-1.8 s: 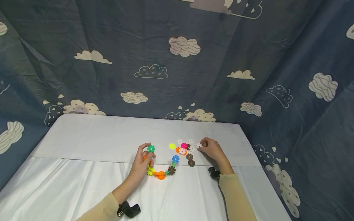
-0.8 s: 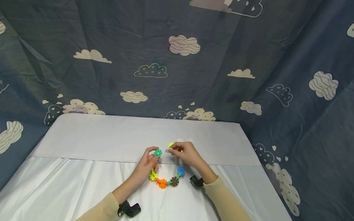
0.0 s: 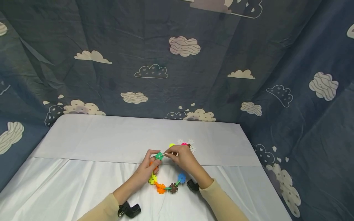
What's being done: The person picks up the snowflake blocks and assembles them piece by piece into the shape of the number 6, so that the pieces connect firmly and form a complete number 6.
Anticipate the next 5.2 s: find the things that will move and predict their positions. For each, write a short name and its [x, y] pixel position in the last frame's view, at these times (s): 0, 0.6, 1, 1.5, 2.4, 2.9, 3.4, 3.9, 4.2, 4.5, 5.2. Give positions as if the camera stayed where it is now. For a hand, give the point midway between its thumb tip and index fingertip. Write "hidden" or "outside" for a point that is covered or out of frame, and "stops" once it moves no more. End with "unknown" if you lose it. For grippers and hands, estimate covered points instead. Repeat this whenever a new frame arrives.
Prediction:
multicolored snowflake block assembly: [165, 177] [160, 164] [160, 167] [160, 169] [161, 170] [161, 170] [161, 170] [161, 171] [161, 172] [161, 172] [162, 169]
white snowflake block: [164, 154] [152, 147] [153, 150] stops
yellow snowflake block: [172, 145] [172, 145] [172, 145] [172, 145] [173, 145] [170, 146] [164, 147] [161, 148] [161, 148] [160, 148] [158, 148]
left hand: [165, 155] [154, 147] [157, 151] [159, 150] stops
right hand: [170, 155] [180, 151] [179, 153] [181, 152] [177, 145] [176, 146] [170, 148] [167, 149] [167, 149] [167, 150] [170, 144]

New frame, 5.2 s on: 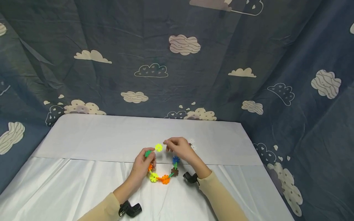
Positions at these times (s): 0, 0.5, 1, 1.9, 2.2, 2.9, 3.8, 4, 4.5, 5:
white snowflake block: [193, 147] [193, 147] [194, 147] [167, 150] [164, 152] [162, 152] [159, 151] stops
right hand: [171, 143] [199, 136] [199, 148] [174, 152] [170, 153] [167, 152] [177, 151] [175, 154] [179, 150] [194, 144]

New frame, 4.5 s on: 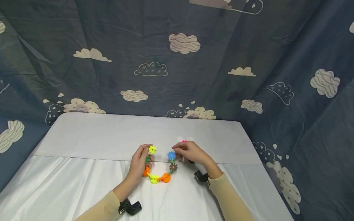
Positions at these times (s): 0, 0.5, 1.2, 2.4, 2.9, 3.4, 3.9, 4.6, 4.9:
white snowflake block: [183, 149] [183, 149] [181, 143] [167, 150] [166, 151] [167, 152] [166, 152] [164, 152] [164, 153]
left hand: [156, 146] [159, 147] [160, 148] [160, 149] stops
right hand: [179, 149] [194, 143] [187, 145] [173, 152] [173, 153] [174, 153] [173, 153] [171, 153] [170, 153]

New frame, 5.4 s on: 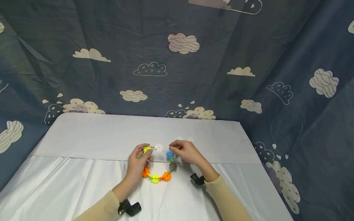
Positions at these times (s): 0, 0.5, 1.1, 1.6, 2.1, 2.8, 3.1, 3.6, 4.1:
multicolored snowflake block assembly: [158, 165] [160, 167] [159, 168] [159, 168] [159, 168] [159, 168] [160, 169] [159, 172] [158, 167]
yellow snowflake block: [147, 149] [147, 153] [146, 156] [145, 156] [145, 156] [146, 156] [146, 156] [145, 157] [143, 155]
orange snowflake block: hidden hidden hidden [183, 150] [179, 146] [164, 152] [162, 152] [160, 153] [158, 150]
right hand: [174, 147] [174, 150] [182, 145] [190, 151] [185, 147] [170, 153] [168, 154] [167, 154] [174, 145]

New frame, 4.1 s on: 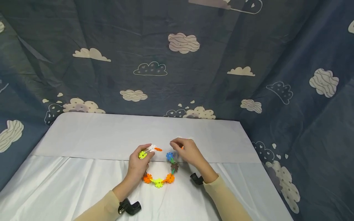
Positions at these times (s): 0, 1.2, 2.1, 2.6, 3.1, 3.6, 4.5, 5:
multicolored snowflake block assembly: [158, 167] [157, 168] [157, 168] [158, 167] [157, 167] [158, 168] [157, 148] [157, 150]
yellow snowflake block: [143, 155] [144, 155] [144, 155] [143, 155] [143, 155] [144, 155] [152, 133] [155, 134]
white snowflake block: [147, 151] [148, 152] [149, 152] [148, 151] [148, 152] [149, 152] [157, 132] [160, 134]
white snowflake block: [152, 148] [153, 149] [153, 148] [153, 148] [153, 149] [154, 149] [163, 133] [165, 137]
orange snowflake block: [158, 149] [159, 149] [159, 150] [159, 150] [159, 150] [159, 151] [166, 138] [168, 141]
left hand: [159, 148] [160, 148] [160, 149] [160, 148] [159, 148] [161, 149] [150, 139] [152, 140]
right hand: [174, 145] [173, 155] [173, 154] [172, 153] [173, 153] [171, 154] [174, 144] [177, 146]

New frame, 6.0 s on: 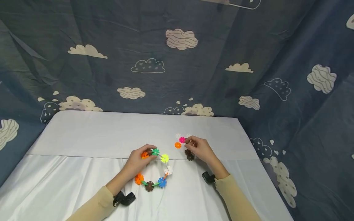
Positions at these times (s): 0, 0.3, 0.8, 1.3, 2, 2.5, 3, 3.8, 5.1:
white snowflake block: [160, 155] [163, 161] [163, 163] [163, 163] [164, 163] hidden hidden hidden hidden
yellow snowflake block: [165, 158] [166, 165] stops
white snowflake block: [167, 165] [167, 172] stops
white snowflake block: [168, 171] [168, 178] stops
orange snowflake block: [166, 176] [164, 183] stops
brown snowflake block: [190, 157] [190, 157] [190, 154] [191, 148] [185, 143] [167, 156] [165, 159] stops
brown snowflake block: [188, 152] [188, 152] [188, 152] [188, 152] [188, 152] [188, 152] [188, 152] [192, 150] [171, 155]
left hand: [163, 152] [166, 156] [166, 159] stops
right hand: [190, 144] [193, 151] [196, 150] [198, 144] [190, 142] [174, 155] [171, 158] [197, 147] [177, 153]

